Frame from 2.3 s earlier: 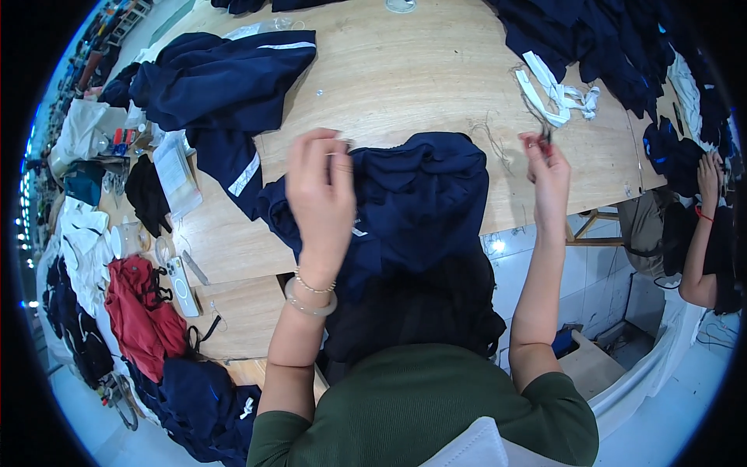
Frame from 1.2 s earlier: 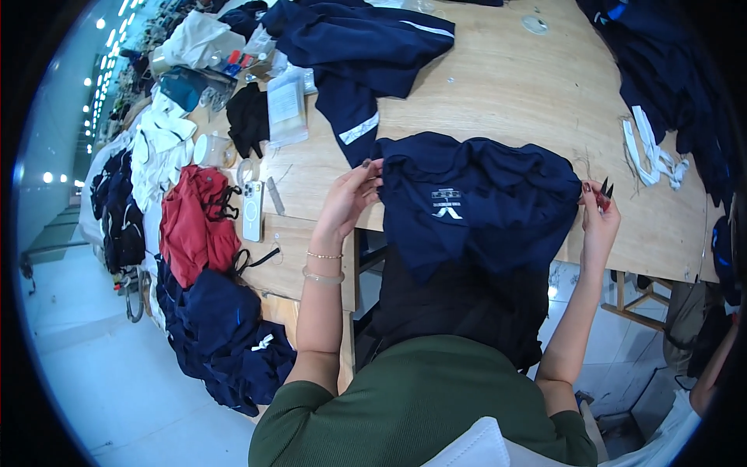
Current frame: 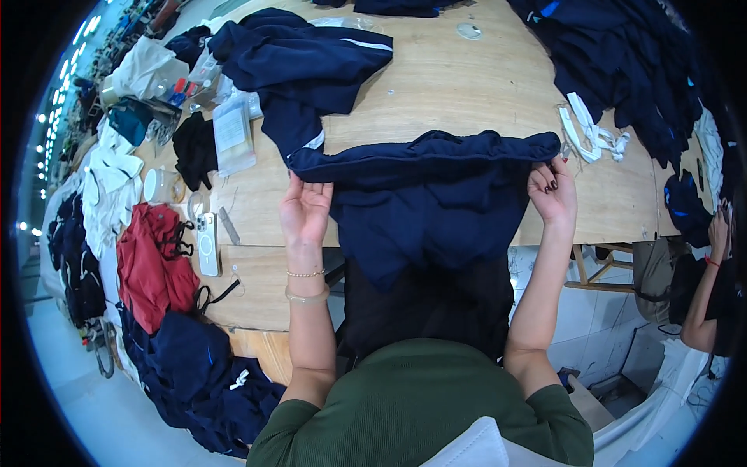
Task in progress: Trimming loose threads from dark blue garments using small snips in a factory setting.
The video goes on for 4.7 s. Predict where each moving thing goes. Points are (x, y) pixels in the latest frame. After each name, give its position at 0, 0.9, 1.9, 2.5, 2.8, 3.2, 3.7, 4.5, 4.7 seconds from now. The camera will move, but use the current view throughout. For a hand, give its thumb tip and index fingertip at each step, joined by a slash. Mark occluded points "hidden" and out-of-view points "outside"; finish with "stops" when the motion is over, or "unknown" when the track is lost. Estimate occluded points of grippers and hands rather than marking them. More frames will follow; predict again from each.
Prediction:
red-handled thread snips: (560, 161) hidden (574, 185) (541, 197) (531, 197) (484, 202) (489, 219) (481, 177) (484, 176)
left hand: (289, 172)/(302, 158) (283, 169)/(302, 168) (303, 194)/(290, 191) (328, 212)/(318, 212) (335, 215)/(320, 220) (418, 205)/(431, 208) (427, 168)/(441, 169) (436, 169)/(444, 170) (434, 168)/(445, 169)
right hand: (554, 146)/(553, 152) (565, 157)/(559, 154) (551, 176)/(562, 184) (537, 195)/(546, 201) (525, 197)/(541, 202) (485, 194)/(493, 180) (464, 204)/(469, 200) (474, 186)/(491, 169) (476, 184)/(493, 169)

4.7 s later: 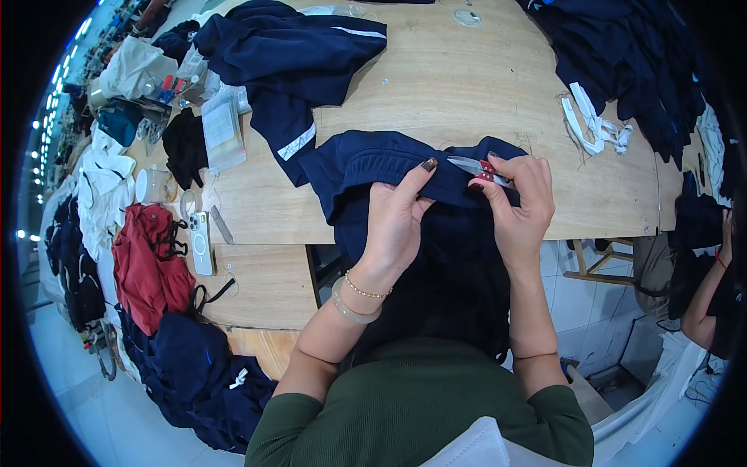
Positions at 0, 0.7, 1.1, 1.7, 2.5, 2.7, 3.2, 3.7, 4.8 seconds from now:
navy shorts with white stripes: (426, 193) (426, 192) (426, 192) (417, 189) (453, 85) (407, 133) (419, 191) (416, 197) (412, 194)
red-handled thread snips: (481, 170) (480, 172) (477, 171) (389, 153) (658, 66) hidden (549, 157) (551, 160) (474, 152)
left hand: (427, 163)/(439, 164) (427, 163)/(439, 165) (426, 164)/(440, 167) (309, 195)/(309, 189) (245, 200)/(233, 165) (186, 205)/(170, 171) (266, 204)/(253, 198) (270, 217)/(275, 222) (401, 156)/(401, 155)
right hand: (472, 180)/(491, 163) (470, 181)/(489, 165) (475, 177)/(491, 166) (368, 168)/(351, 159) unknown

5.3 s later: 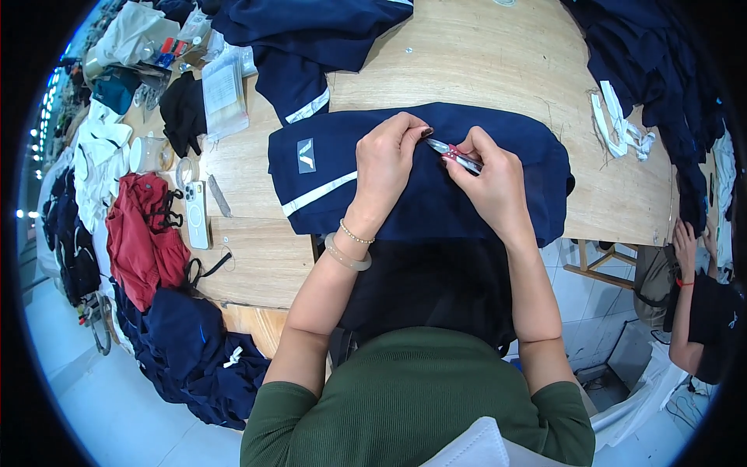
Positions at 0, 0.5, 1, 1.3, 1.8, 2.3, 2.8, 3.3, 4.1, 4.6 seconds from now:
navy shorts with white stripes: (426, 175) (427, 172) (427, 172) (428, 171) (427, 172) (421, 172) (405, 178) (418, 179) (468, 172) (458, 170)
red-handled thread snips: (452, 153) (472, 126) (488, 116) (494, 142) (475, 169) (467, 170) (500, 139) (431, 161) (611, 125) (584, 188)
left hand: (418, 127)/(419, 126) (401, 134)/(407, 134) (452, 191)/(456, 183) (443, 170)/(442, 170) (439, 163)/(441, 164) (440, 161)/(440, 163) (262, 199)/(272, 202) (282, 152)/(291, 150) (363, 160)/(346, 151) (386, 207)/(390, 180)
right hand: (450, 160)/(470, 156) (473, 136)/(482, 135) (492, 121)/(490, 121) (497, 151)/(499, 130) (484, 174)/(485, 162) (486, 171)/(483, 161) (485, 153)/(487, 143) (398, 170)/(391, 159) (585, 125)/(584, 116) (566, 196)/(557, 183)

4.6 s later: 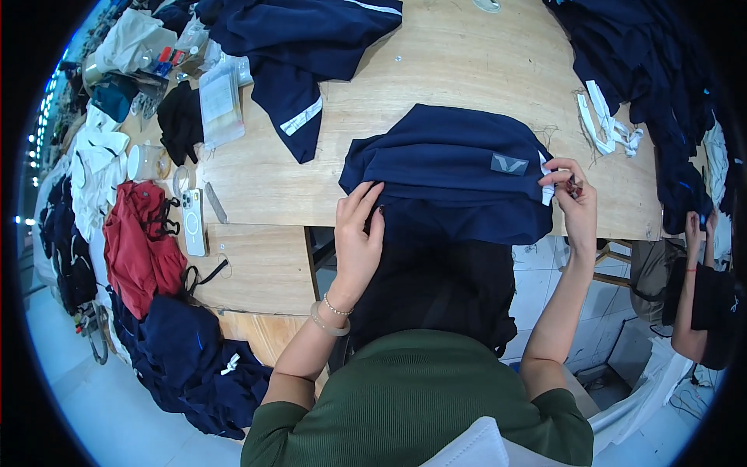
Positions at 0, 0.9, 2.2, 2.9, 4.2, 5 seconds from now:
red-handled thread snips: (573, 187) (493, 207) (466, 172) (508, 153) (510, 134) (482, 159)
left hand: (380, 213)/(383, 186) (390, 185)/(399, 192) (397, 154)/(412, 172) (416, 179)/(409, 159) (402, 152)/(426, 158) (401, 147)/(432, 149)
right hand: (556, 196)/(546, 184) (476, 229)/(473, 195) (459, 189)/(492, 178) (480, 159)/(479, 152) (495, 152)/(500, 126) (473, 171)/(496, 155)

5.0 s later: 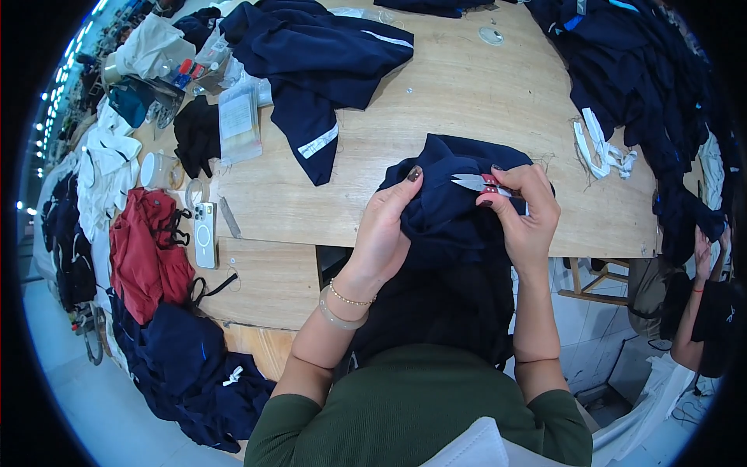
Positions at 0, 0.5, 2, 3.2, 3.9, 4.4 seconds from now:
navy shorts with white stripes: (458, 201) (458, 201) (459, 202) (450, 124) (418, 146) (447, 183)
red-handled thread snips: (484, 184) (489, 183) (488, 180) (659, 110) (538, 225) (621, 206)
left hand: (413, 173)/(440, 175) (414, 172)/(441, 175) (418, 182)/(439, 179) outside (294, 225)/(291, 218) (204, 202)/(207, 199)
right hand: (476, 195)/(497, 181) (481, 193)/(500, 182) (487, 187)/(496, 179) (652, 113)/(652, 113) (517, 235)/(515, 227) (591, 196)/(591, 184)

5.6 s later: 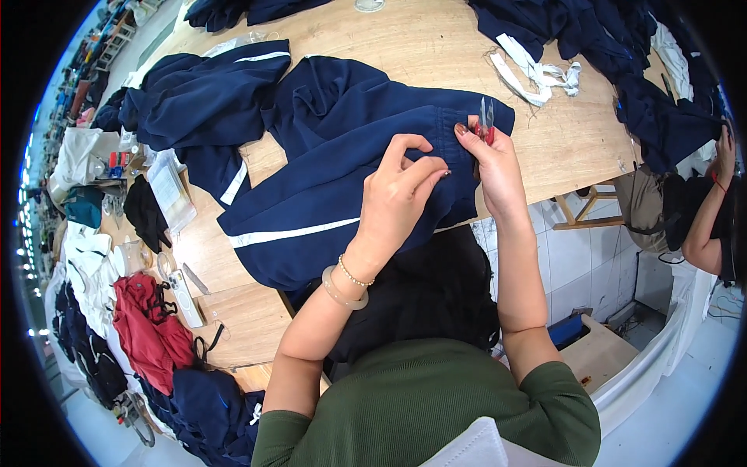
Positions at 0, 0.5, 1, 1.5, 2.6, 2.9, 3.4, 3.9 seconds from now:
navy shorts with white stripes: (368, 169) (362, 169) (361, 170) (361, 172) (352, 172) (347, 173) (347, 172) (341, 175)
red-handled thread snips: (487, 124) (485, 158) (462, 173) (484, 149) (416, 157) (382, 155) (375, 157) (442, 107)
left hand: (434, 170)/(437, 164) (421, 159)/(422, 160) (424, 160)/(424, 160) (321, 146)/(328, 142) (349, 160)/(347, 162) (349, 158)/(347, 160) (350, 158)/(349, 159) (262, 181)/(276, 183)
right hand: (460, 127)/(454, 122) (480, 163)/(495, 162) (457, 181)/(475, 174) (473, 154)/(476, 149) (418, 161)/(422, 152) (384, 160)/(392, 152) (381, 159)/(386, 153) (436, 118)/(443, 106)

